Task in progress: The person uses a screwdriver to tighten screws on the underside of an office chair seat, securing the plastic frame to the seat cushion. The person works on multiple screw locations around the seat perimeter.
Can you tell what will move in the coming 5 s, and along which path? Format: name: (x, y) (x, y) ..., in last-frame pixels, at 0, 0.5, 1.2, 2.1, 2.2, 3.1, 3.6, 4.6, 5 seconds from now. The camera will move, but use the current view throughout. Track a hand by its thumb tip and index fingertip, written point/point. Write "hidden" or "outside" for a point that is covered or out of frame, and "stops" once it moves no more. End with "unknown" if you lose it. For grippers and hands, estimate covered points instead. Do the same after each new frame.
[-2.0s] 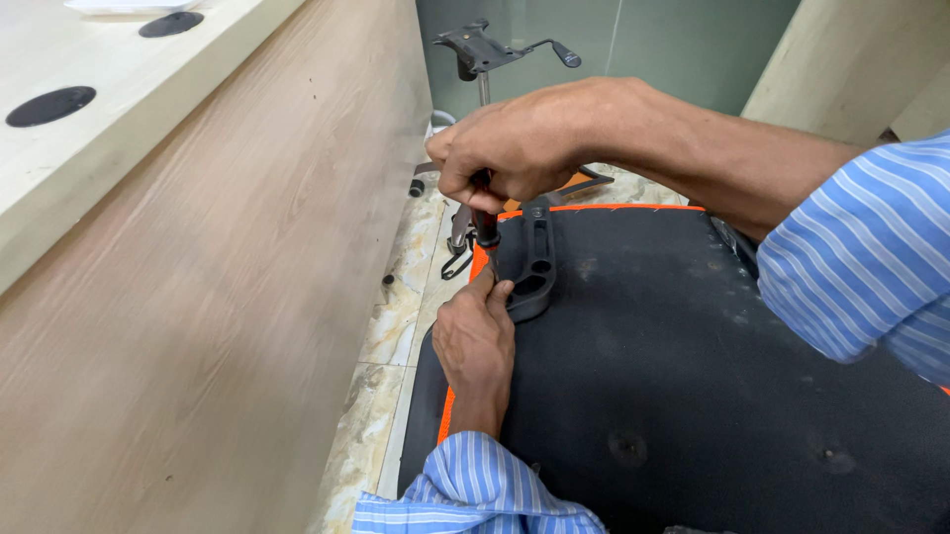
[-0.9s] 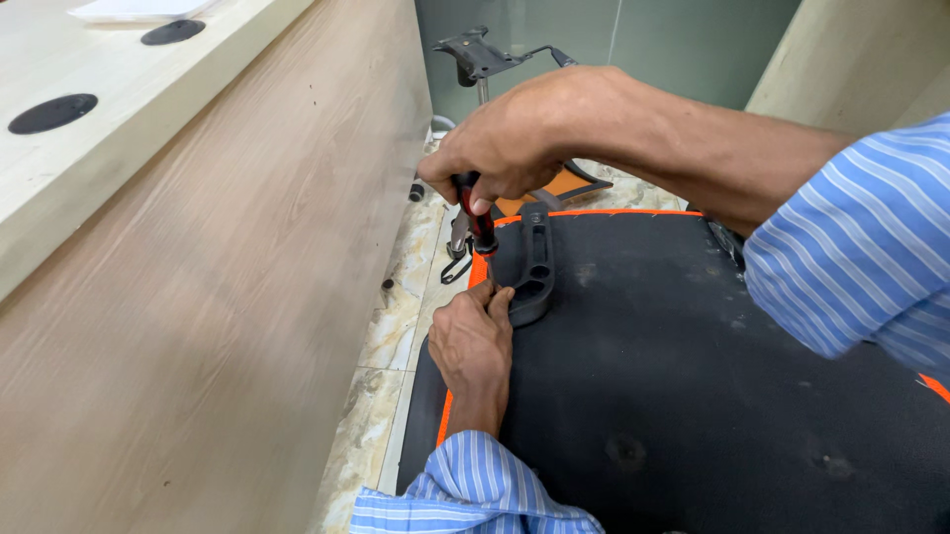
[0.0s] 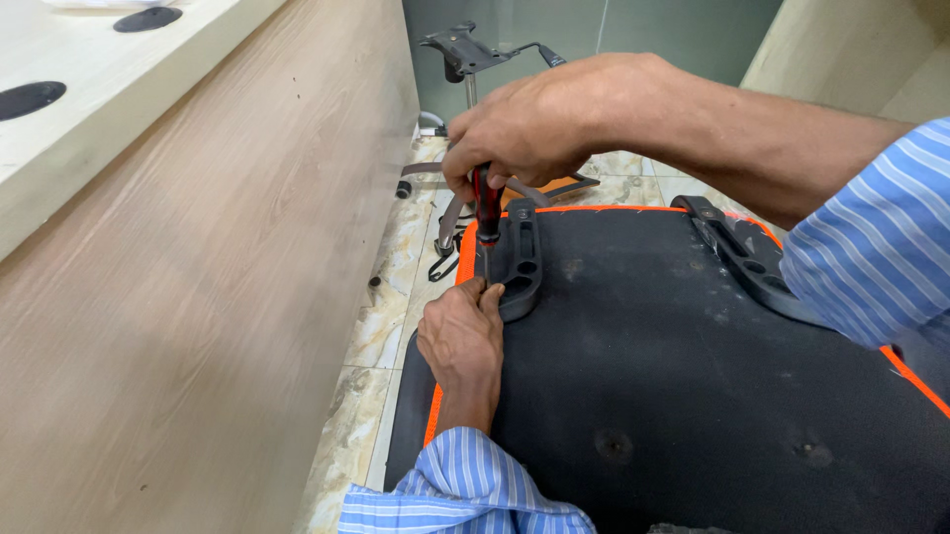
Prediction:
red and black screwdriver: (488, 212) (470, 221) (474, 220) (473, 217) (476, 213) (483, 214) stops
right hand: (488, 199)/(469, 202) (488, 217)/(460, 222) (478, 200)/(466, 207) (454, 189)/(435, 166) (424, 180)/(449, 146) (491, 195)/(463, 197) (434, 162)/(501, 162) (462, 197)/(486, 175) (451, 180)/(482, 160)

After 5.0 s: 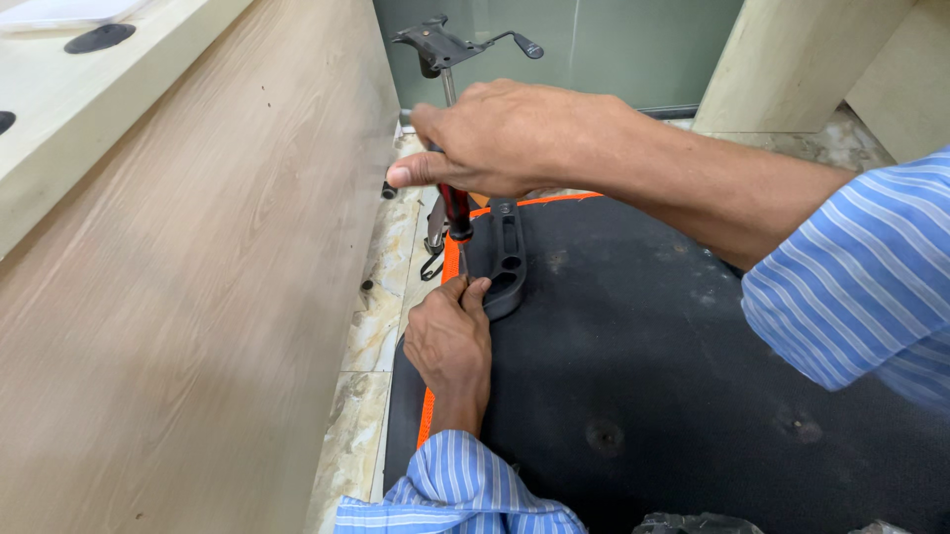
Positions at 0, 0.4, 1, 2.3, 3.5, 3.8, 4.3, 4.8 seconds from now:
red and black screwdriver: (457, 212) (453, 218) (462, 213) (453, 213) (465, 206) (448, 222) (434, 190) (444, 202)
right hand: (416, 179)/(449, 157) (422, 202)/(436, 179) (417, 182)/(467, 161) (411, 184)/(439, 169) (421, 163)/(464, 129) (433, 201)/(418, 178) (402, 207)/(401, 146) (399, 212)/(419, 140)

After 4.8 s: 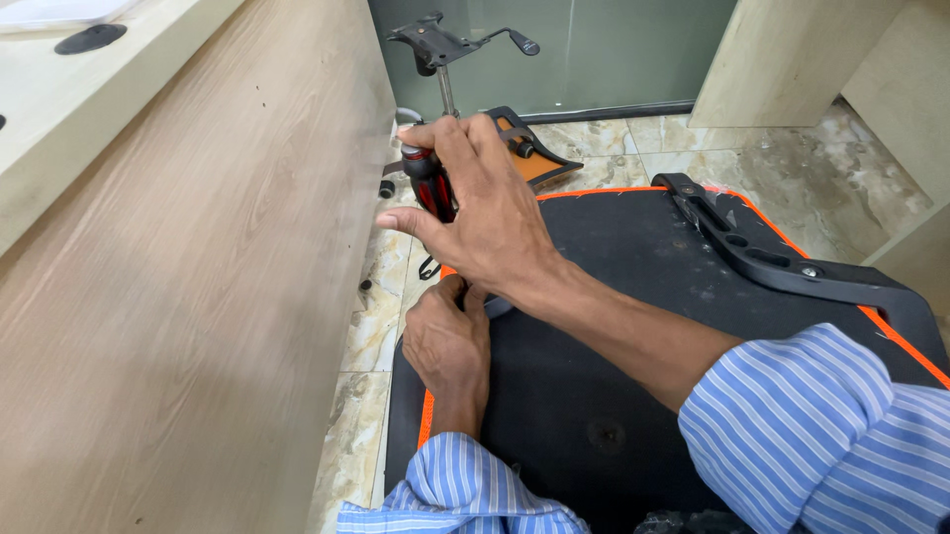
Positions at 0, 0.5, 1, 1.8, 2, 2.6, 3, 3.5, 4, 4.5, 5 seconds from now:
red and black screwdriver: (436, 200) (426, 185) (421, 178) (434, 215) (452, 206) (434, 212) (430, 214) (444, 180) (444, 209) (435, 214) (448, 208)
right hand: (391, 211)/(409, 138) (386, 199)/(396, 134) (394, 196)/(385, 142) (401, 194)/(398, 135) (410, 187)/(431, 125) (407, 192)/(395, 134) (389, 193)/(395, 138) (394, 177)/(419, 125) (405, 181)/(409, 133) (399, 188)/(401, 136) (406, 195)/(430, 127)

